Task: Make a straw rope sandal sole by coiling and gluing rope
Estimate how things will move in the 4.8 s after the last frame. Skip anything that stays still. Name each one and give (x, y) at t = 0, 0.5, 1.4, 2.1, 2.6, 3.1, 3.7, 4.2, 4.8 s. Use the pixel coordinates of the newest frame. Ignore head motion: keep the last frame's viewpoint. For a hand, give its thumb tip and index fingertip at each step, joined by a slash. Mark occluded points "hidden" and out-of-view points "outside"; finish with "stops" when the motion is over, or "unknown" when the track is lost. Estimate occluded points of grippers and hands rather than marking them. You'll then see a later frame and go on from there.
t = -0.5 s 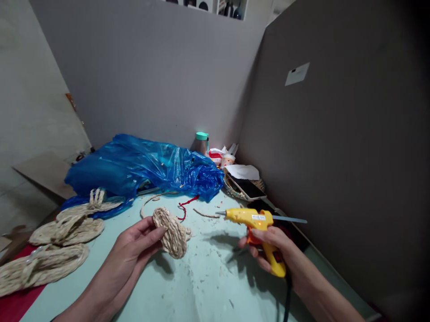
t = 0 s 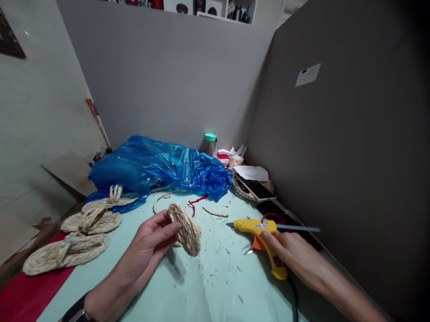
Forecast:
coiled straw rope sole: (185, 229) (197, 251) (202, 255) (203, 258) (203, 258) (200, 255) (196, 251) stops
left hand: (183, 222)/(186, 210) (196, 238)/(201, 222) (201, 243)/(206, 229) (201, 247)/(208, 233) (202, 248)/(209, 234) (201, 243)/(207, 229) stops
right hand: (260, 233)/(276, 258) (206, 219)/(202, 236) (209, 227)/(210, 226) (207, 230)/(209, 227) (206, 233)/(211, 223) (214, 223)/(215, 224) (209, 238)/(208, 242) (208, 240)/(209, 247) (208, 242)/(209, 242)

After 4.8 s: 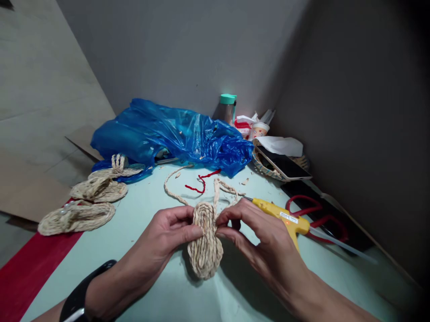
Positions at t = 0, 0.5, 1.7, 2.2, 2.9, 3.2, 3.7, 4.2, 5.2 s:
coiled straw rope sole: (204, 240) (204, 237) (202, 235) (201, 238) (199, 230) (198, 239) (196, 244) (196, 237) (178, 254)
left hand: (210, 227)/(218, 213) (208, 225)/(216, 209) (206, 225)/(213, 208) (209, 227)/(213, 217) (204, 221)/(206, 218) (204, 226)/(211, 214) (217, 248)/(223, 227) (215, 240)/(211, 236) (202, 217)/(213, 238)
right hand: (220, 228)/(221, 230) (220, 226)/(216, 220) (219, 236)/(213, 227) (216, 238)/(217, 236) (223, 229)/(218, 231) (218, 229)/(220, 239) (214, 235)/(220, 248) (216, 235)/(217, 243) (240, 216)/(247, 235)

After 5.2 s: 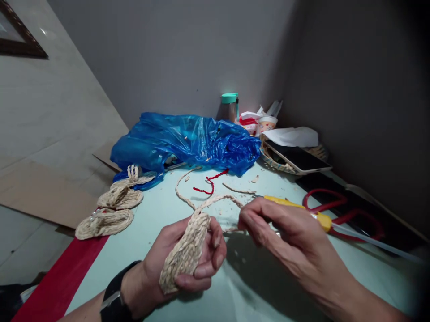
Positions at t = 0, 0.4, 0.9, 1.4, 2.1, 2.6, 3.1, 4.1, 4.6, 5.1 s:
coiled straw rope sole: (185, 253) (195, 269) (207, 239) (205, 242) (202, 241) (198, 233) (201, 231) (213, 250) (224, 258) (218, 250)
left hand: (208, 218)/(219, 237) (224, 236)/(235, 276) (217, 235)/(215, 223) (216, 236)/(221, 232) (212, 232)/(217, 232) (207, 217)/(210, 218) (200, 206)/(209, 205) (220, 238)/(217, 198) (226, 246)/(229, 208) (217, 236)/(224, 231)
right hand: (243, 215)/(251, 233) (222, 250)/(208, 231) (228, 234)/(219, 221) (239, 232)/(222, 228) (236, 233)/(218, 230) (245, 218)/(223, 202) (261, 208)/(270, 240) (232, 222)/(230, 218) (262, 193)/(261, 206) (241, 211)/(240, 225)

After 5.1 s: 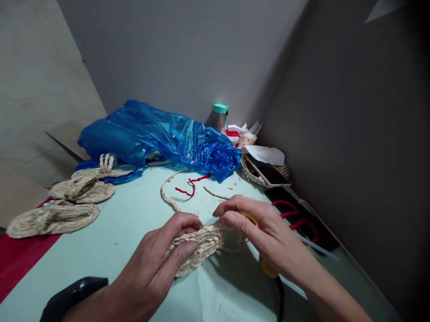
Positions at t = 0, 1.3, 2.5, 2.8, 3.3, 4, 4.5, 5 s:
coiled straw rope sole: (197, 250) (182, 244) (151, 199) (120, 178) (135, 188) (200, 189) (218, 206) (227, 214)
left hand: (197, 236)/(204, 232) (192, 222)/(199, 212) (152, 178)/(155, 166) (108, 153)/(122, 144) (94, 171)/(124, 135) (190, 183)/(182, 162) (211, 208)/(197, 187) (225, 213)/(212, 198)
right hand: (224, 213)/(220, 226) (224, 222)/(218, 207) (258, 183)/(254, 200) (277, 173)/(277, 204) (243, 198)/(235, 210) (239, 196)/(228, 203) (241, 210)/(235, 197) (239, 214)/(233, 210)

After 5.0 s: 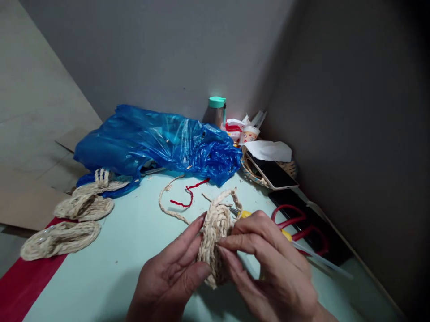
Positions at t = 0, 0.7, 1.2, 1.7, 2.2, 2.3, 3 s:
coiled straw rope sole: (216, 245) (189, 249) (184, 244) (110, 220) hidden hidden hidden
left hand: (211, 249)/(203, 219) (185, 225)/(190, 207) (192, 231)/(189, 202) (121, 213)/(109, 192) unknown
right hand: (229, 245)/(220, 246) (259, 196)/(271, 225) (218, 253)/(207, 262) (278, 191)/(267, 197) (210, 257)/(212, 246) (205, 258)/(205, 236) outside/(162, 284)

